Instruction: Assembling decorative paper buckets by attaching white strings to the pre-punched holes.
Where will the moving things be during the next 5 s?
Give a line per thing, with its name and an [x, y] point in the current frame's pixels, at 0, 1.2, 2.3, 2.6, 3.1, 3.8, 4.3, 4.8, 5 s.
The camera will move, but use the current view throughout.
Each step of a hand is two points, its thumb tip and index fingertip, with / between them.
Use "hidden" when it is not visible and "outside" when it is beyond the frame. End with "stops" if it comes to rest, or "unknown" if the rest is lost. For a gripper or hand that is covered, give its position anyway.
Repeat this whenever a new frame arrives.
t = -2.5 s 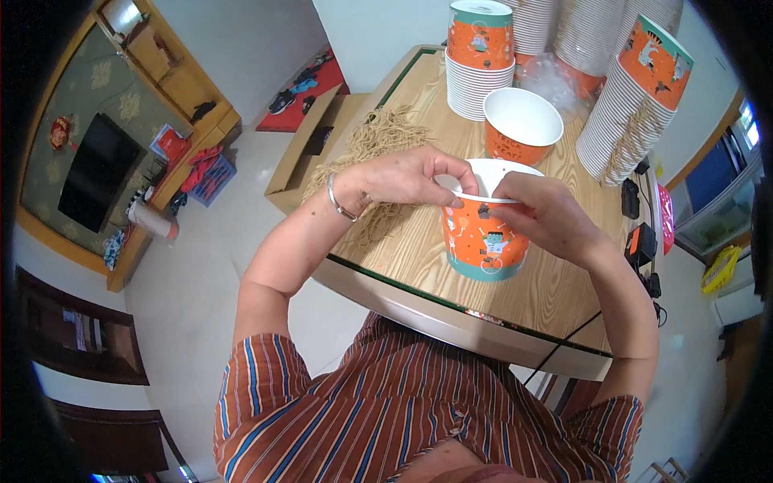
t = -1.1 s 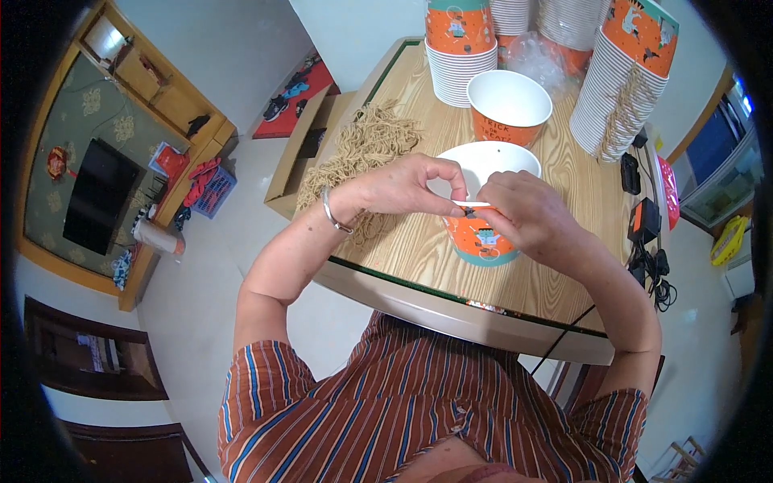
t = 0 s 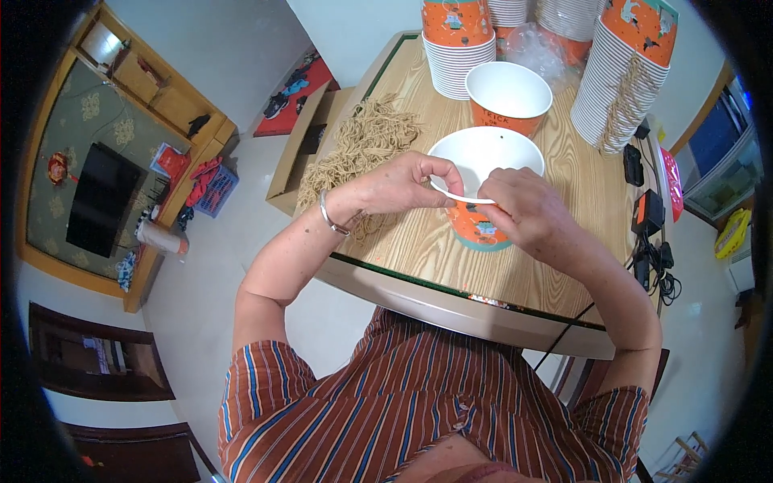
orange paper bucket with white interior: [486, 188] [484, 190] [503, 177] [499, 173] [493, 176] [499, 180] stops
piece of beige twine: hidden hidden hidden hidden hidden hidden [389, 247] [415, 238] [423, 239]
left hand: [452, 206]/[458, 200] [455, 221]/[459, 210] [463, 202]/[458, 183] [472, 228]/[470, 220] [332, 192]/[336, 181] [335, 194]/[335, 191] [382, 250]/[381, 244] [410, 244]/[409, 237] [416, 241]/[417, 235]
right hand: [486, 215]/[492, 201] [489, 222]/[497, 215] [489, 221]/[497, 213] [483, 215]/[491, 209] [478, 218]/[481, 203] [438, 259]/[434, 252] [425, 258]/[417, 244] [415, 251]/[400, 223] [424, 251]/[416, 230]

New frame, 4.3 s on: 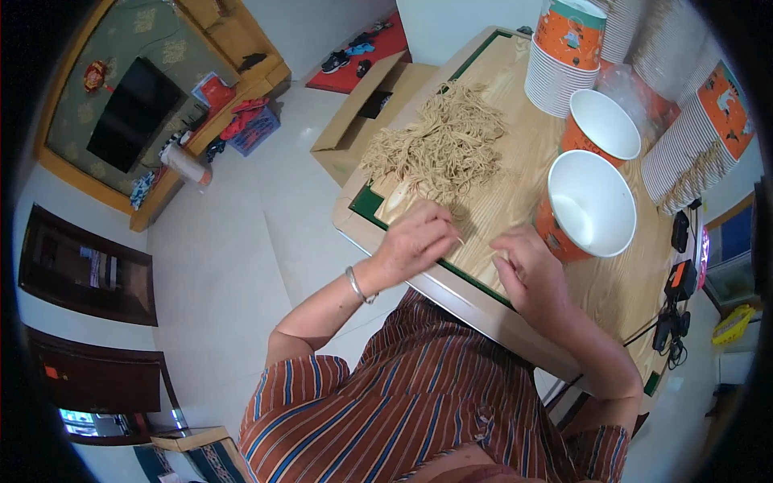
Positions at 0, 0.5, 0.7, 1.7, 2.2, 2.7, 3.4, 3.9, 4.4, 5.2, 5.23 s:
piece of beige twine: [460, 240] [502, 242] [509, 245] [549, 277] [569, 272] [624, 224] [574, 225] [569, 225] [573, 245] [567, 256] [567, 256]
left hand: [451, 241]/[453, 235] [495, 246]/[497, 239] [502, 245]/[506, 239] [535, 277]/[544, 271] [563, 284]/[581, 263] [538, 222]/[553, 212] [546, 181]/[556, 170] [526, 189]/[527, 182] [552, 194]/[553, 186] [529, 207]/[534, 204] [529, 209]/[534, 206]
right hand: [500, 263]/[497, 248] [499, 255]/[492, 222] [506, 258]/[504, 234] [551, 287]/[552, 285] [597, 302]/[602, 294] [751, 228]/[745, 220] [585, 208]/[588, 212] [564, 207]/[564, 212] [566, 226]/[564, 229] [558, 232]/[555, 234] [558, 231]/[555, 234]

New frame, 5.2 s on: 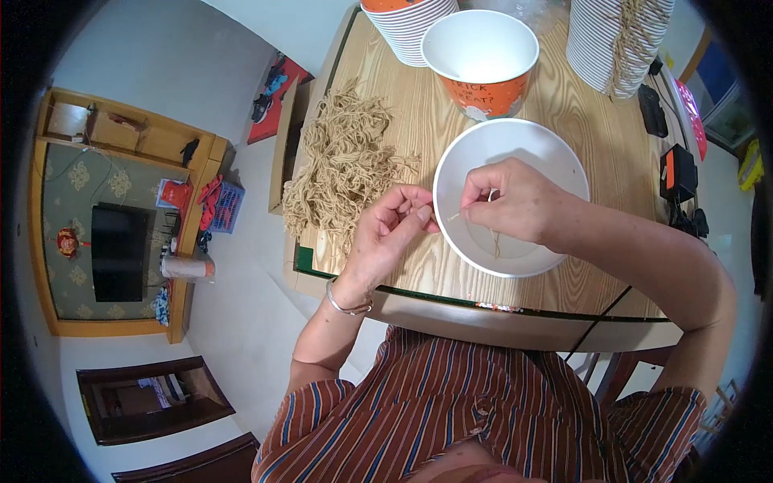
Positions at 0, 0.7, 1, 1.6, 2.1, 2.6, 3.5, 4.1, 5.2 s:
orange paper bucket with white interior: [511, 198] [511, 198] [511, 198] [511, 198] [511, 198] [511, 198] [507, 194] [503, 199] [499, 217]
piece of beige twine: [495, 237] [495, 240] [495, 242] [491, 242] [459, 222] [458, 216] [462, 209] [476, 220] [475, 234]
left hand: [425, 207]/[433, 198] [430, 224]/[433, 212] [434, 229]/[436, 215] [441, 230]/[440, 219] [428, 218]/[428, 213] [417, 217]/[416, 207] [470, 168]/[477, 165] [454, 170]/[461, 154] [459, 247]/[457, 241]
right hand: [469, 216]/[470, 217] [465, 222]/[466, 222] [463, 225]/[464, 226] [456, 223]/[457, 223] [462, 229]/[464, 231] [463, 224]/[467, 224] [480, 224]/[468, 207] [473, 209]/[491, 212] [473, 224]/[472, 229]

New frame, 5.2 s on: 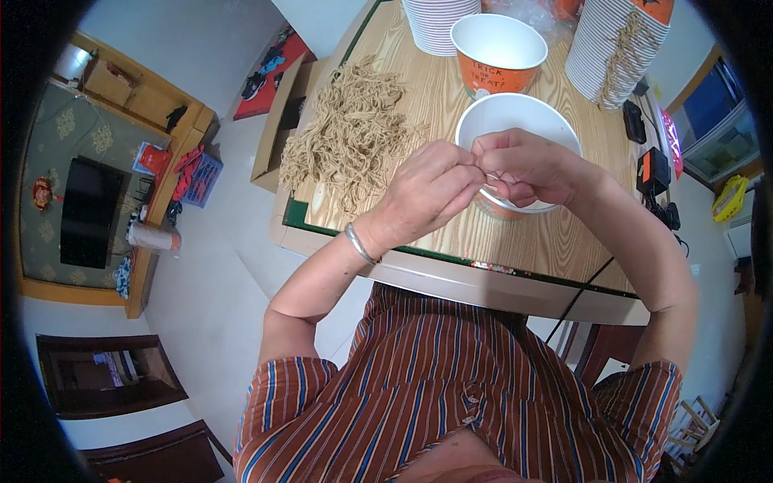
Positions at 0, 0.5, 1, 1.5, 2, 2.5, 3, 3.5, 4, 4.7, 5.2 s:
piece of beige twine: [489, 179] [478, 186] [470, 181] [465, 173] stops
left hand: [473, 190]/[475, 180] [471, 192]/[469, 186] [463, 192]/[464, 188] [453, 179]/[452, 174] stops
right hand: [487, 172]/[486, 176] [480, 173]/[479, 178] [473, 179]/[472, 180] stops

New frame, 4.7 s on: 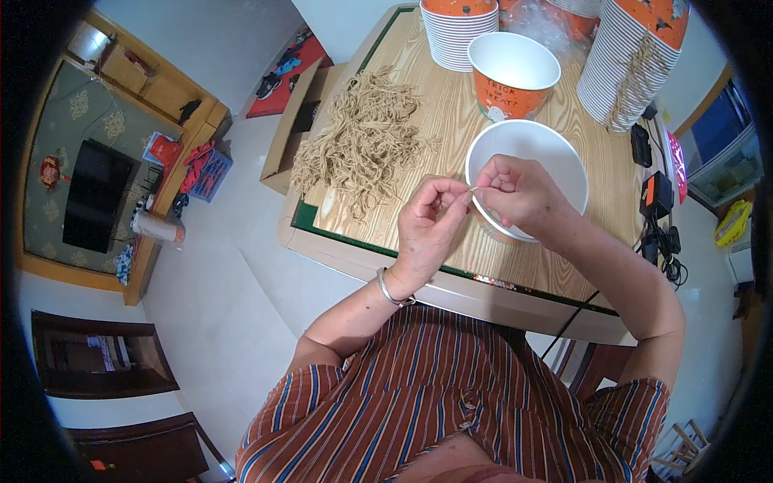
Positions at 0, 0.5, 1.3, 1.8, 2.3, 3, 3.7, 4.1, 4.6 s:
right hand: [477, 196]/[483, 197] [479, 195]/[482, 193] [482, 189]/[487, 186] [485, 197]/[493, 192] [487, 195]/[492, 192] [489, 195]/[498, 190] [488, 196]/[493, 192] [485, 199]/[489, 194] [487, 196]/[497, 193]

